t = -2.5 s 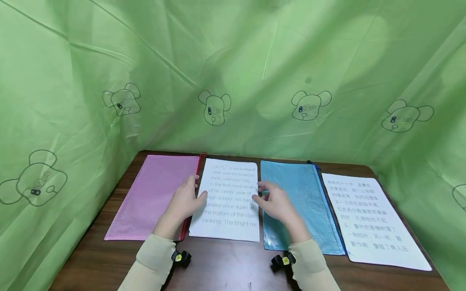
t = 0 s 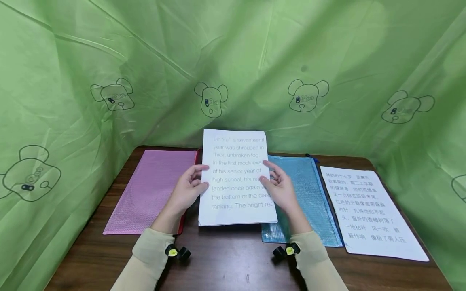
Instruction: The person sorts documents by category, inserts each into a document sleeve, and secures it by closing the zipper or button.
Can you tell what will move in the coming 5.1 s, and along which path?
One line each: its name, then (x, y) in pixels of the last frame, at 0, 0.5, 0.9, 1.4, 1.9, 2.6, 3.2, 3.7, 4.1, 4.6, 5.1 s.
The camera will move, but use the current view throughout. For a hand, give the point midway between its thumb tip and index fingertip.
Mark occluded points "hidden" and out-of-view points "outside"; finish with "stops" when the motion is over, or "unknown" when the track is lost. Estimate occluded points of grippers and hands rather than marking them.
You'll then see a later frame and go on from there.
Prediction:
pink zippered document sleeve: (154, 191) (154, 191) (154, 191) (154, 191) (152, 192) (155, 192) (167, 191) (170, 191) (172, 191) (177, 193) (179, 193)
white papers with English text: (237, 177) (240, 179) (241, 184) (242, 190) (242, 190) (242, 189) (245, 193) (245, 199) (242, 197) (241, 190) (241, 190)
left hand: (206, 176) (185, 174) (184, 182) (185, 188) (183, 185) (185, 180) (196, 180) (197, 180) (200, 181) (207, 185) (209, 186)
right hand: (262, 170) (264, 171) (264, 176) (264, 181) (264, 181) (264, 177) (266, 177) (265, 180) (261, 178) (260, 173) (261, 173)

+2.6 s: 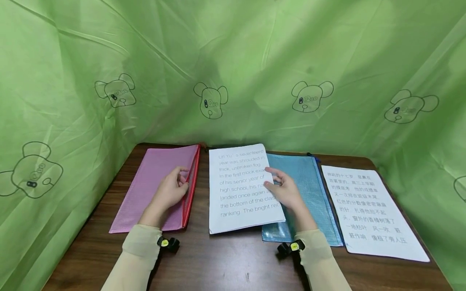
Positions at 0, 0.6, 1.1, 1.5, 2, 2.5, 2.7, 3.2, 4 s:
pink zippered document sleeve: (154, 187) (167, 187) (168, 186) (170, 187) (175, 189) (177, 189) (177, 190) (177, 191) (181, 192)
white papers with English text: (242, 188) (245, 191) (245, 197) (242, 195) (241, 188) (241, 188) (241, 189) (237, 188) (228, 187)
left hand: (185, 177) (196, 178) (198, 178) (200, 178) (208, 182) (209, 184) (209, 184) (209, 183) (213, 184)
right hand: (265, 176) (267, 175) (265, 179) (261, 176) (260, 171) (261, 172) (261, 172) (256, 173) (243, 178)

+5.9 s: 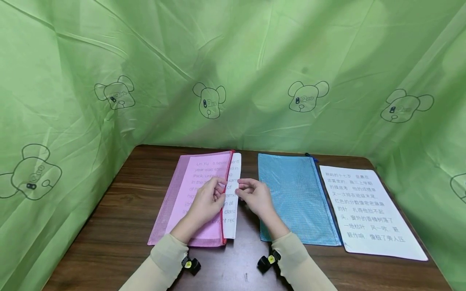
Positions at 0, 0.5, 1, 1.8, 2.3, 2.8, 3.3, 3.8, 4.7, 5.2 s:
pink zippered document sleeve: (191, 196) (194, 196) (197, 198) (190, 200) (191, 197) (191, 197) (191, 197) (203, 194) (196, 179) (197, 166)
white papers with English text: (229, 194) (204, 180) (203, 182) (195, 189) (195, 191) (195, 191) (195, 191) (204, 191) (195, 169) (196, 150)
left hand: (223, 191) (226, 192) (229, 193) (222, 196) (217, 187) (215, 157) (225, 156) (228, 161) (226, 156) (228, 156)
right hand: (236, 188) (229, 190) (230, 191) (239, 185) (253, 180) (249, 162) (234, 158) (234, 163) (233, 158) (233, 155)

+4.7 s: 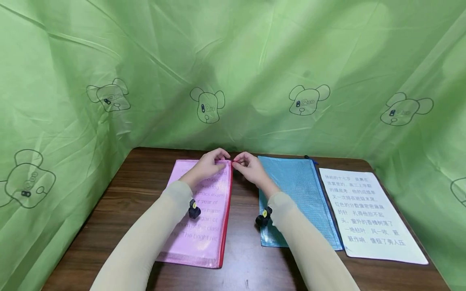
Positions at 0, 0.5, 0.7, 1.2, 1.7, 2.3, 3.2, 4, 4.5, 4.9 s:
pink zippered document sleeve: (204, 209) (206, 199) (208, 199) (215, 215) (214, 220) (205, 213) (201, 213) (198, 213) (199, 211) (198, 209)
white papers with English text: (206, 207) (209, 194) (212, 194) (220, 214) (219, 220) (210, 212) (204, 213) (202, 211) (203, 210) (202, 208)
left hand: (226, 161) (227, 160) (228, 161) (229, 164) (228, 164) (213, 149) (198, 143) (189, 141) (191, 141) (201, 143)
right hand: (232, 163) (233, 160) (235, 164) (236, 168) (235, 170) (228, 189) (230, 212) (239, 232) (242, 231) (254, 212)

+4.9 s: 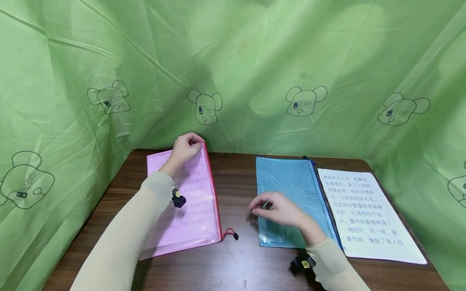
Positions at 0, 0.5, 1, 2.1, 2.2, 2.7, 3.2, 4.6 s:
pink zippered document sleeve: (188, 204) (171, 171) (183, 196) stops
white papers with English text: (191, 201) (172, 170) (180, 197) stops
white papers with Chinese text: (364, 213) (364, 213) (364, 213) (364, 213) (364, 213) (364, 213) (371, 211) (361, 194)
left hand: (200, 143) (209, 148) (216, 149) (320, 188) (325, 193) (333, 208) (336, 208) (323, 193)
right hand: (251, 212) (282, 190) (321, 180) (387, 198) (387, 198) (389, 202) (389, 203) (369, 189)

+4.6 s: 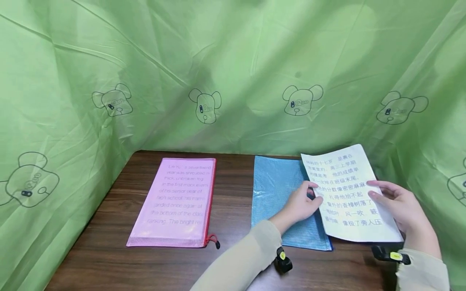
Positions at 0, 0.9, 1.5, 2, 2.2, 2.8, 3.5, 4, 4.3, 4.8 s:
blue zippered document sleeve: (281, 198) (281, 198) (287, 199) (253, 202) (251, 202) (244, 209) (244, 209) (244, 201) stops
white papers with Chinese text: (348, 194) (339, 183) (343, 185) (334, 185) (329, 185) (323, 187) (323, 189) stops
left hand: (321, 194) (308, 189) (282, 198) (252, 205) (249, 205) (262, 193) (278, 199) (279, 204) (277, 203) (274, 200)
right hand: (367, 190) (364, 183) (367, 185) (359, 183) (353, 183) stops

